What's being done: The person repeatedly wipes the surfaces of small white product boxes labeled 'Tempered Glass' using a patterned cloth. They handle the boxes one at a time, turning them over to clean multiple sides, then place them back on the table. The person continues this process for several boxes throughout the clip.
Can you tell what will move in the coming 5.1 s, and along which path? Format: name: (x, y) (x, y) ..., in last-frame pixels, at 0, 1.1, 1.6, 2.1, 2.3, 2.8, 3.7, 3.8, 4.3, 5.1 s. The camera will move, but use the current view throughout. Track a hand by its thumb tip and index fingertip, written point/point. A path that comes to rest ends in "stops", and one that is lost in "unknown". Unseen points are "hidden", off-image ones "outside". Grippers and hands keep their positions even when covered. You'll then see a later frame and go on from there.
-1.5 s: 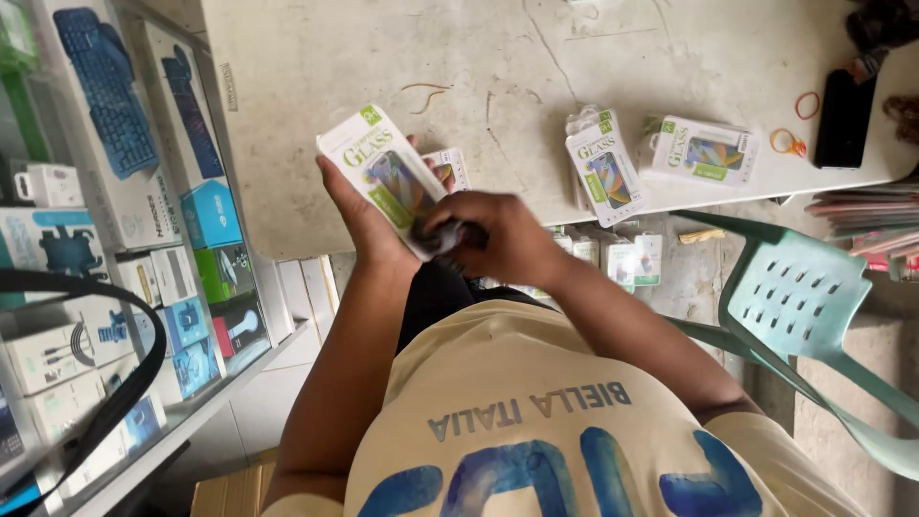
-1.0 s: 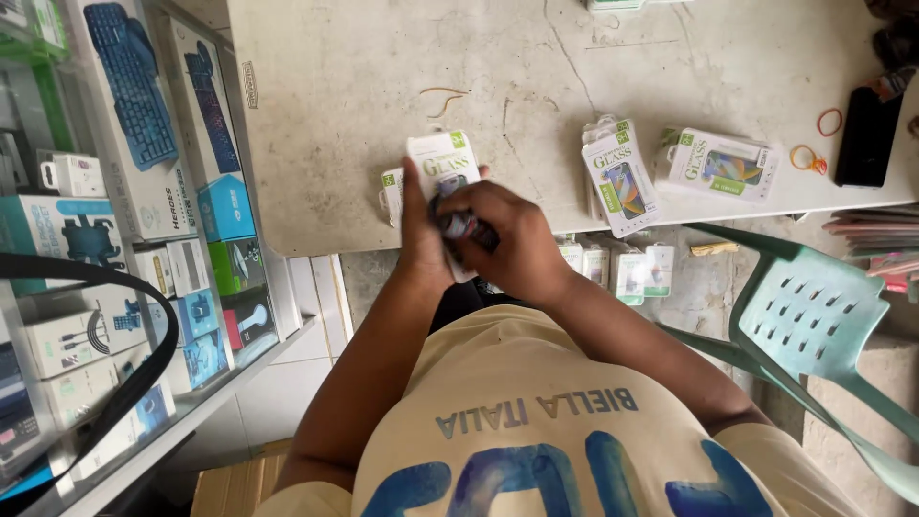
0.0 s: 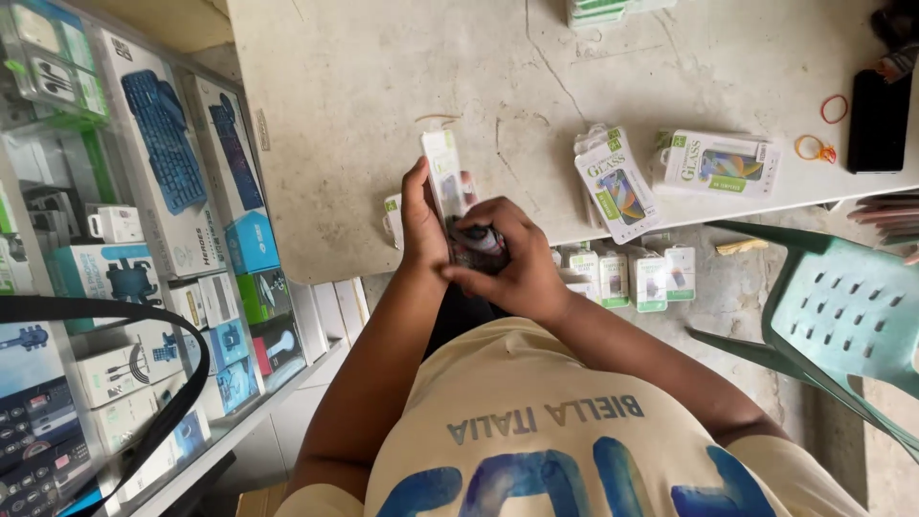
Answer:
dark patterned cloth: (478, 244) (455, 252) (488, 207) (529, 179) (518, 175) (526, 177) (563, 259) (560, 272) (644, 229) (489, 228)
white tempered glass box: (449, 194) (421, 189) (470, 227) (464, 232) (472, 237) (471, 237) (453, 193) (486, 186) (645, 161) (619, 182)
left hand: (419, 149)/(458, 162) (374, 176)/(449, 169) (464, 200)/(478, 180) (451, 211)/(470, 184) (454, 216)/(478, 193) (445, 205)/(483, 184) (447, 173)/(434, 166) (472, 175)/(453, 161) (549, 207)/(559, 185) (424, 250)/(403, 202)
right hand: (443, 272)/(460, 231) (443, 257)/(436, 241) (480, 209)/(479, 185) (524, 181)/(516, 159) (516, 174)/(498, 161) (541, 181)/(509, 156) (576, 272)/(533, 224) (567, 296)/(538, 247) (630, 232)/(635, 198) (491, 237)/(474, 208)

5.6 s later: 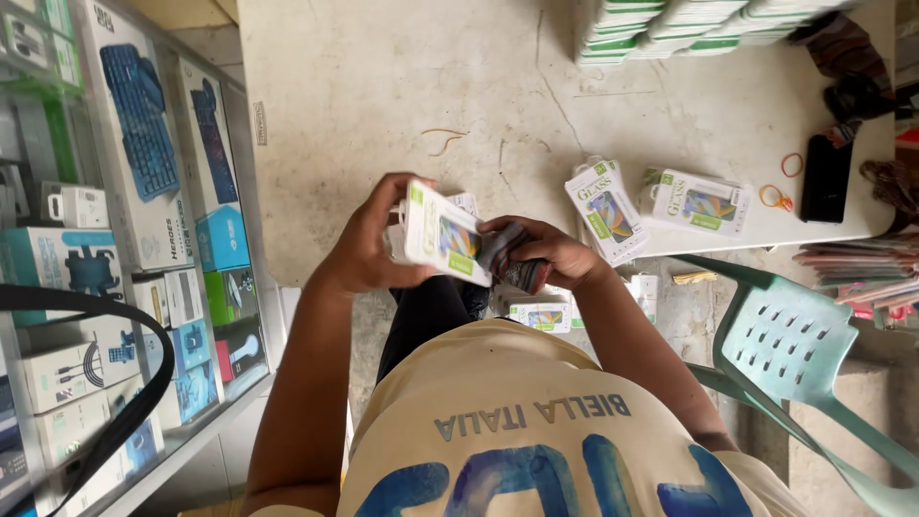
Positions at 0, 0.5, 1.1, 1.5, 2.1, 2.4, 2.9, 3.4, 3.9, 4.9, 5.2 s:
dark patterned cloth: (511, 258) (515, 229) (489, 257) (496, 237) (501, 230) (502, 229) (498, 217) (486, 239) (513, 237) (473, 229) (476, 226)
white tempered glass box: (445, 236) (461, 218) (456, 207) (453, 222) (467, 226) (470, 235) (489, 261) (463, 228) (453, 220) (439, 232) (456, 244)
left hand: (444, 280)/(432, 184) (439, 199)/(474, 188) (400, 174)/(464, 167) (406, 185)/(444, 180) (435, 177)/(475, 177) (433, 184)/(470, 182) (447, 197)/(504, 212) (433, 188)/(475, 190) (445, 188)/(463, 187) (409, 192)/(452, 195) (431, 193)/(432, 197)
right hand: (513, 257)/(486, 224) (491, 241)/(489, 215) (478, 274)/(470, 240) (501, 252)/(486, 219) (501, 243)/(493, 212) (499, 243)/(489, 215) (482, 235)/(491, 206) (472, 251)/(475, 221) (481, 248)/(500, 221) (458, 243)/(454, 215) (469, 241)/(463, 210)

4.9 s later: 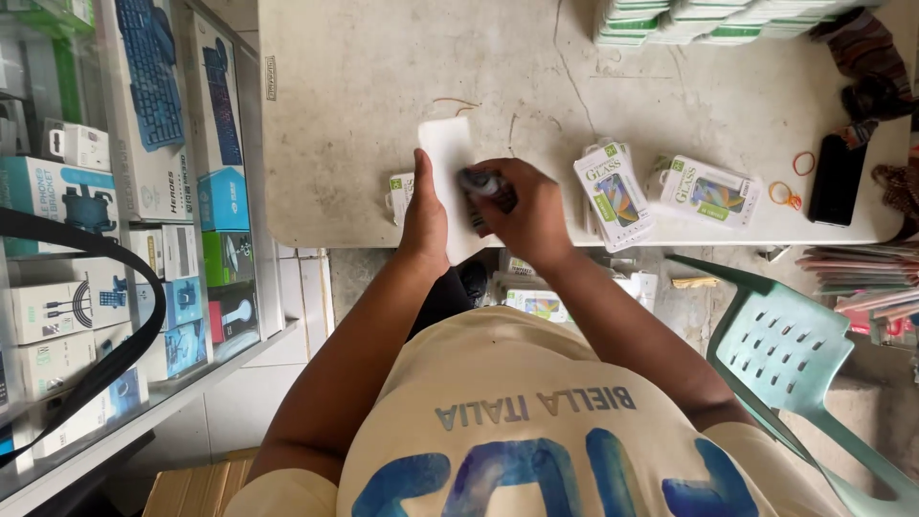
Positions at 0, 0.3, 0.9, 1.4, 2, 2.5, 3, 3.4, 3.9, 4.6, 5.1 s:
dark patterned cloth: (487, 192) (491, 189) (500, 184) (543, 151) (549, 179) (542, 165) (589, 176) (633, 170) (636, 232) (644, 242) (529, 235)
white tempered glass box: (454, 187) (471, 200) (484, 200) (480, 214) (480, 226) (483, 230) (484, 217) (527, 214) (537, 191) (648, 178) (627, 179)
white tempered glass box: (401, 195) (401, 195) (401, 195) (401, 195) (401, 195) (401, 195) (401, 195) (401, 195) (401, 195) (401, 195) (455, 184)
left hand: (425, 146)/(467, 158) (447, 148)/(446, 159) (480, 185)/(490, 154) (464, 188)/(491, 177) (497, 211)/(482, 187) (492, 212)/(490, 204) (491, 206)/(507, 171) (527, 184)/(495, 187) (535, 162)/(510, 122) (613, 163)/(608, 158) (422, 239)/(407, 172)
right hand: (470, 206)/(469, 176) (481, 204)/(479, 171) (480, 191)/(481, 165) (526, 158)/(525, 135) (532, 189)/(527, 158) (542, 178)/(530, 149) (589, 190)/(572, 162) (629, 172)/(625, 146) (624, 244)/(618, 222) (641, 243)/(650, 211) (520, 245)/(514, 203)

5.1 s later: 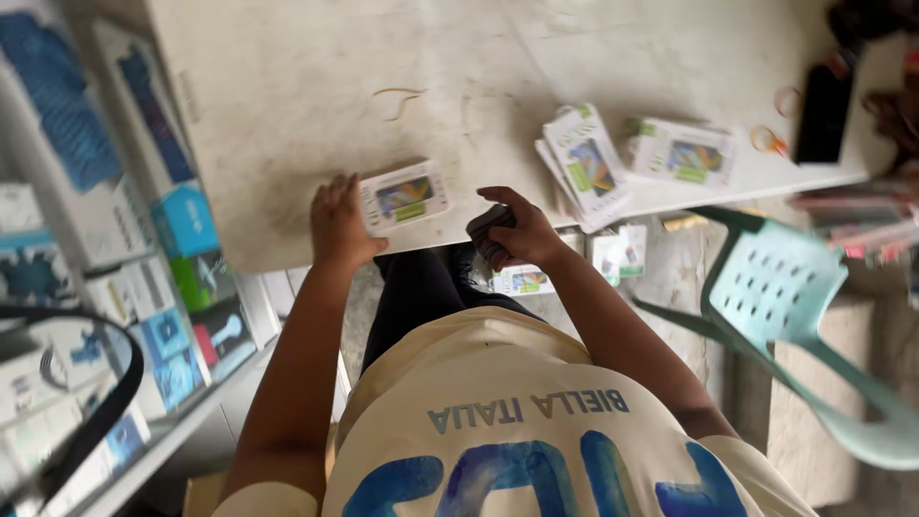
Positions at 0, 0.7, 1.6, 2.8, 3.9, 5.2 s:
dark patterned cloth: (491, 231) (483, 212) (490, 207) (465, 222) (477, 170) (448, 226)
white tempered glass box: (401, 197) (407, 187) (436, 202) (427, 190) (456, 225) (410, 199)
left hand: (383, 246)/(355, 179) (389, 234)/(349, 146) (375, 160)/(421, 137) (360, 157)/(425, 144) (409, 171)/(467, 161) (349, 166)/(425, 153)
right hand: (483, 243)/(472, 199) (488, 224)/(458, 181) (486, 212)/(469, 199) (454, 241)/(443, 207) (459, 168)/(471, 153) (438, 237)/(435, 218)

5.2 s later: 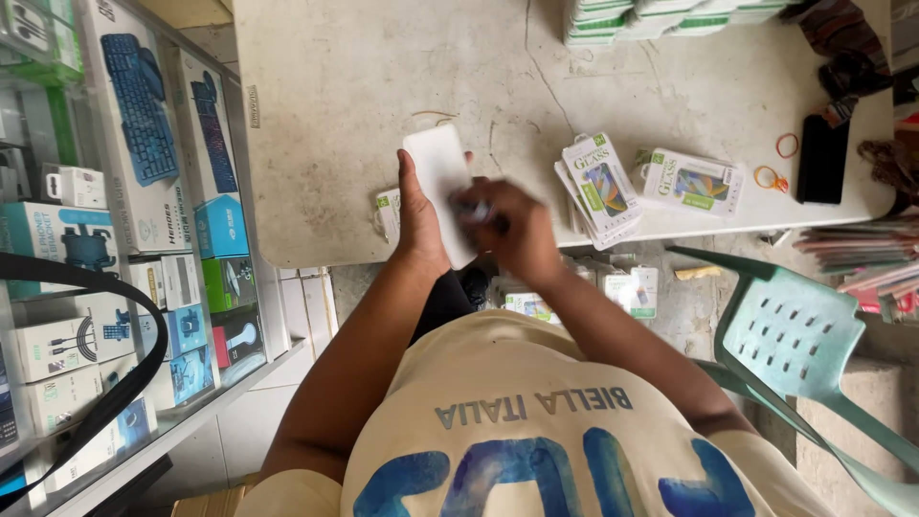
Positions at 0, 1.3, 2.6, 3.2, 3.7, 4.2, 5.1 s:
dark patterned cloth: (478, 214) (493, 185) (519, 167) (542, 169) (561, 208) (606, 265) (474, 241)
white tempered glass box: (444, 194) (457, 226) (445, 233) (451, 227) (447, 193) (590, 185) (601, 180)
white tempered glass box: (388, 213) (388, 213) (388, 213) (388, 213) (388, 213) (388, 213) (433, 216)
left hand: (396, 154)/(461, 154) (441, 169)/(488, 197) (423, 194)/(476, 208) (460, 210)/(456, 225) (434, 178)/(435, 187) (563, 205)/(548, 190) (412, 254)/(394, 205)
right hand: (469, 225)/(467, 205) (484, 181)/(479, 165) (519, 180)/(503, 147) (538, 180)/(526, 146) (563, 226)/(539, 192) (605, 264)/(606, 223) (475, 245)/(462, 213)

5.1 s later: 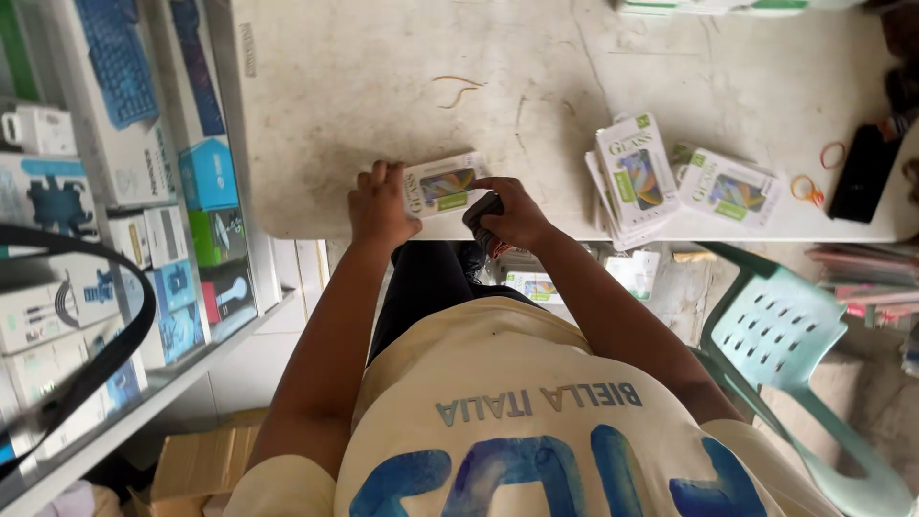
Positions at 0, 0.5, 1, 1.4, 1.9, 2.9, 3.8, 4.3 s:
dark patterned cloth: (484, 218) (535, 201) (521, 194) (509, 190) (497, 234) (505, 194) (552, 136) (493, 232)
white tempered glass box: (441, 187) (468, 128) (456, 145) (475, 155) (452, 137) (472, 154) (498, 190) (468, 139)
left hand: (416, 226)/(400, 171) (447, 191)/(366, 75) (426, 119)/(478, 116) (445, 127)/(476, 139) (395, 121)/(456, 106) (435, 131)/(471, 117) (468, 155)/(524, 162) (444, 133)/(468, 99)
right hand: (484, 223)/(473, 186) (548, 206)/(514, 152) (511, 200)/(506, 172) (500, 201)/(514, 145) (484, 239)/(475, 212) (500, 211)/(498, 169) (535, 147)/(537, 113) (451, 251)/(482, 206)

